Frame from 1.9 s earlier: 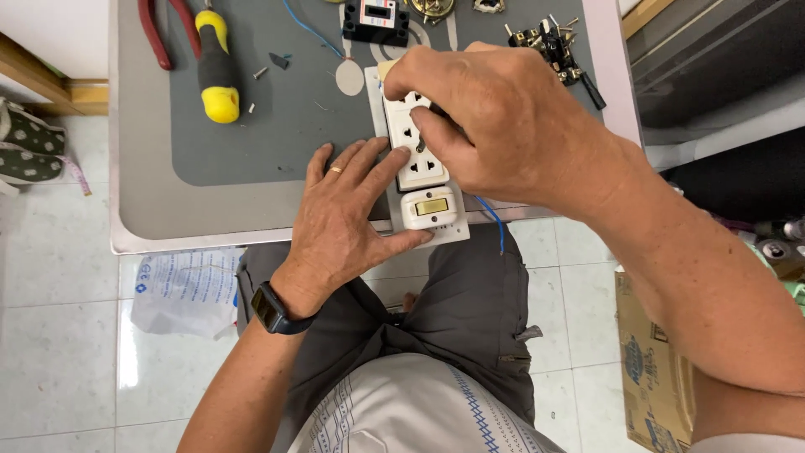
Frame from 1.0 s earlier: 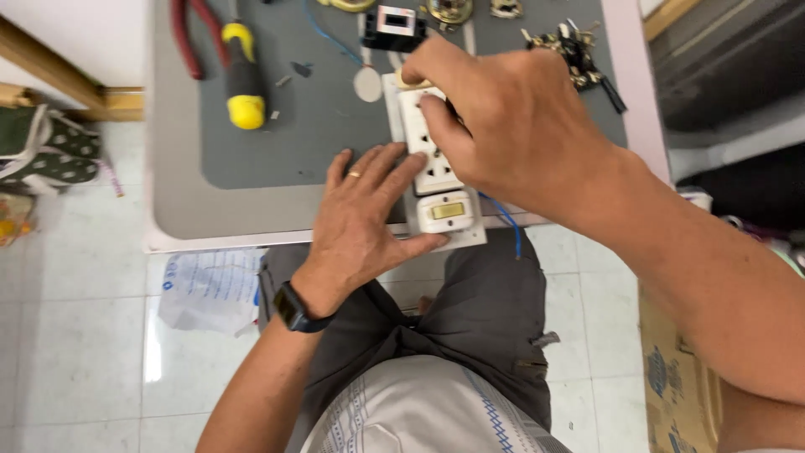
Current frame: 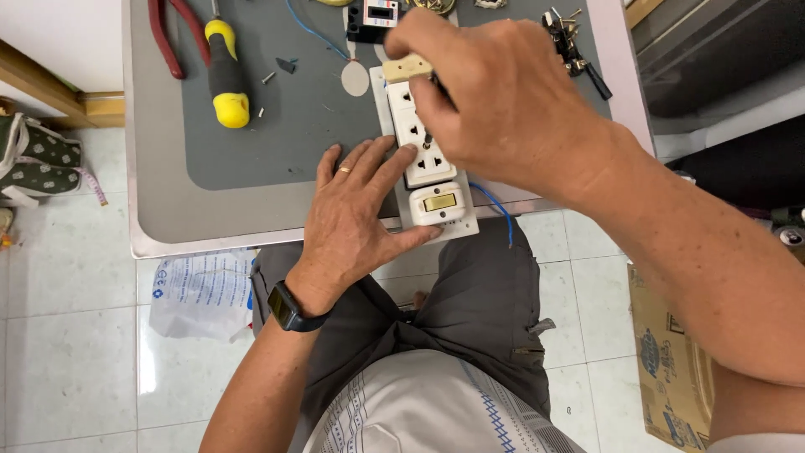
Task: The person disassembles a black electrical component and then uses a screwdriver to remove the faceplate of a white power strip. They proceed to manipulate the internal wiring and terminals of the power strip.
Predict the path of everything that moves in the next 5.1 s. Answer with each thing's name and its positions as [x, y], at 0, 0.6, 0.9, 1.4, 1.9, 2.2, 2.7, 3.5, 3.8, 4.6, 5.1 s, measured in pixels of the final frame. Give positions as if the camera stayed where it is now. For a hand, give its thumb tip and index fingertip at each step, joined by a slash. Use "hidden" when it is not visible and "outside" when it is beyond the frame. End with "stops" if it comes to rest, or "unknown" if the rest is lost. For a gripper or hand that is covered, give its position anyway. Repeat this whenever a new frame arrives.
screwdriver with black handle and blue cap: [440, 98] [433, 112] [431, 111] [429, 108] [435, 108] [438, 107] [443, 107] hidden hidden hidden [438, 104]
left hand: [440, 230]/[414, 149] [438, 230]/[409, 149] [439, 230]/[410, 150] [289, 105]/[294, 78] [253, 48]/[264, 63] [287, 52]/[289, 71] [444, 174]/[428, 117] [440, 173]/[421, 114] stops
right hand: [429, 69]/[403, 57] [414, 94]/[399, 78] [425, 101]/[385, 90] [417, 93]/[393, 68] [410, 85]/[425, 72] [433, 87]/[415, 69] [412, 87]/[420, 79] [407, 73]/[417, 66] [413, 93]/[407, 75] [435, 97]/[400, 71] [401, 81]/[415, 74]

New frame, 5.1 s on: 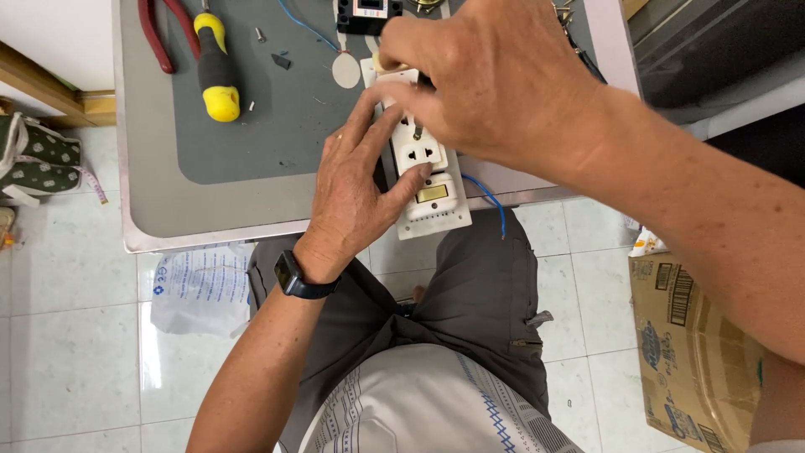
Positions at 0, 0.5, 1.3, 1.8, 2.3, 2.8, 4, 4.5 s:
screwdriver with black handle and blue cap: [425, 91] [424, 104] [423, 124] [429, 99] [435, 72] [430, 87] [442, 80] [447, 40]
right hand: [387, 67]/[401, 60] [404, 71]/[381, 65] [415, 69]/[383, 59] [419, 80]/[371, 60] [399, 70]/[395, 39] [430, 60]/[390, 59] [437, 70]/[396, 39] [458, 33]/[418, 11]

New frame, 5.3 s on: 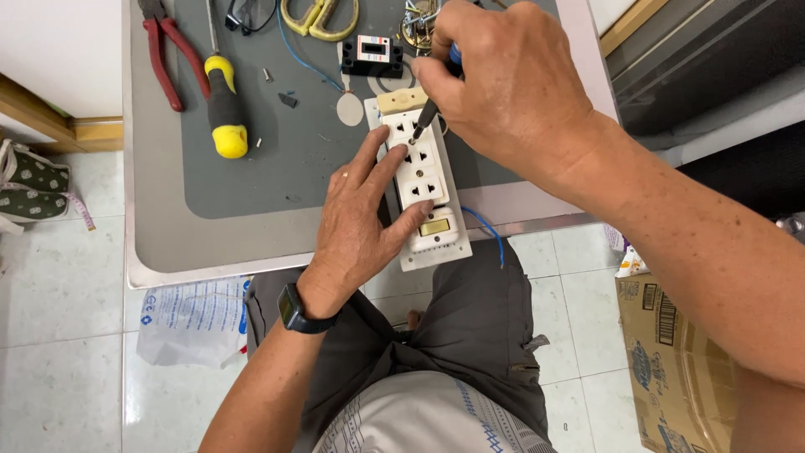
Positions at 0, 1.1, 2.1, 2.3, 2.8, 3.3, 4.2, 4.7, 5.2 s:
screwdriver with black handle and blue cap: [440, 86] [445, 96] [437, 92] [429, 93] [441, 100] [431, 100] [438, 90] [441, 85] hidden
right hand: [425, 54]/[449, 68] [450, 74]/[439, 87] [412, 76]/[406, 55] [414, 75]/[394, 44] [399, 85]/[396, 62] [420, 72]/[402, 64] [417, 84]/[388, 57] [415, 77]/[426, 53] [426, 78]/[405, 68]

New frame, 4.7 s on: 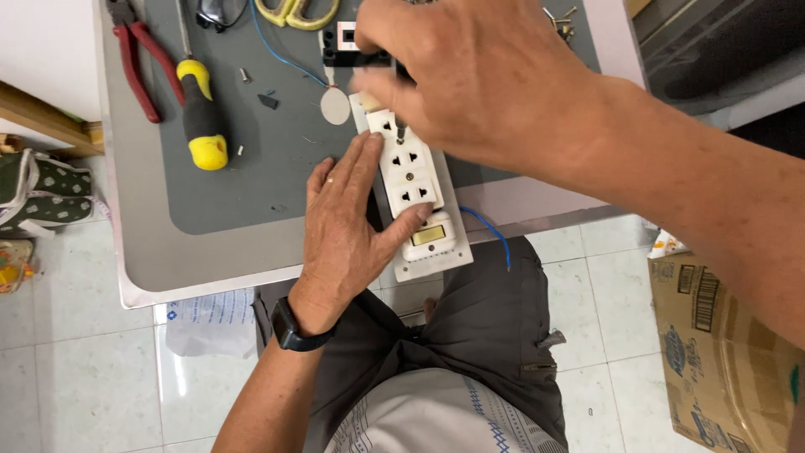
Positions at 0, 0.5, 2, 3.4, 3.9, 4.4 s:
screwdriver with black handle and blue cap: [402, 82] hidden [398, 93] [400, 85] [398, 133] hidden
right hand: [371, 75]/[381, 46] [382, 77]/[354, 68] [383, 79]/[370, 72] [373, 79]/[372, 56] [378, 58]/[365, 62] [380, 85]/[348, 73]

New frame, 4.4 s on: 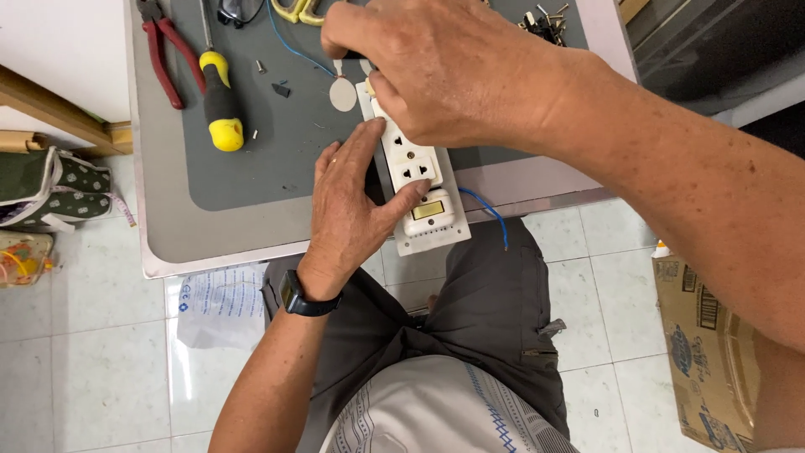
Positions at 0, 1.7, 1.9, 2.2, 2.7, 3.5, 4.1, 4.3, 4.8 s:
screwdriver with black handle and blue cap: hidden hidden [400, 56] [398, 50] [395, 40] [487, 135] [490, 140] [498, 140] [508, 130]
white three-socket faceplate: [406, 142] [383, 130] [382, 128] [371, 119] [290, 128] [265, 167] [174, 179] [195, 160] [192, 166]
power strip base with switch and brass terminals: [415, 170] [403, 158] [406, 156] [407, 155] [389, 153] [389, 153] [389, 153] [389, 153] [404, 155]
left hand: [425, 185]/[382, 123] [401, 171]/[361, 152] [406, 163]/[363, 157] [400, 154]/[345, 136] [322, 172]/[263, 140] [276, 200]/[229, 178] [204, 197]/[124, 174] [233, 175]/[154, 145] [450, 247]/[380, 192]

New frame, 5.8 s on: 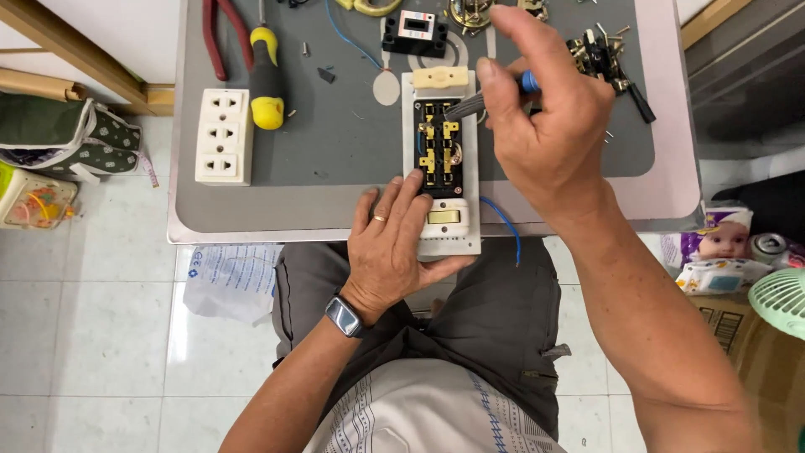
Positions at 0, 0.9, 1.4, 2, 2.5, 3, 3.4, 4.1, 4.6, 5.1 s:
screwdriver with black handle and blue cap: [484, 99] [445, 60] [418, 105] [415, 102] hidden hidden hidden hidden [506, 114] [504, 120]
left hand: [476, 256]/[427, 199] [475, 253]/[426, 198] [476, 254]/[427, 198] [451, 254]/[422, 203] [416, 135]/[405, 162] [413, 135]/[411, 150] [404, 139]/[404, 149] [385, 155]/[393, 179] [441, 183]/[419, 153] [440, 184]/[419, 149]
right hand: [488, 65]/[501, 16] [415, 43]/[387, 27] [359, 3]/[336, 22] [415, 42]/[379, 26] [420, 51]/[392, 36] [433, 64]/[395, 39] [434, 68]/[393, 38] [410, 60]/[411, 54] [487, 83]/[473, 53] [491, 90]/[473, 66]

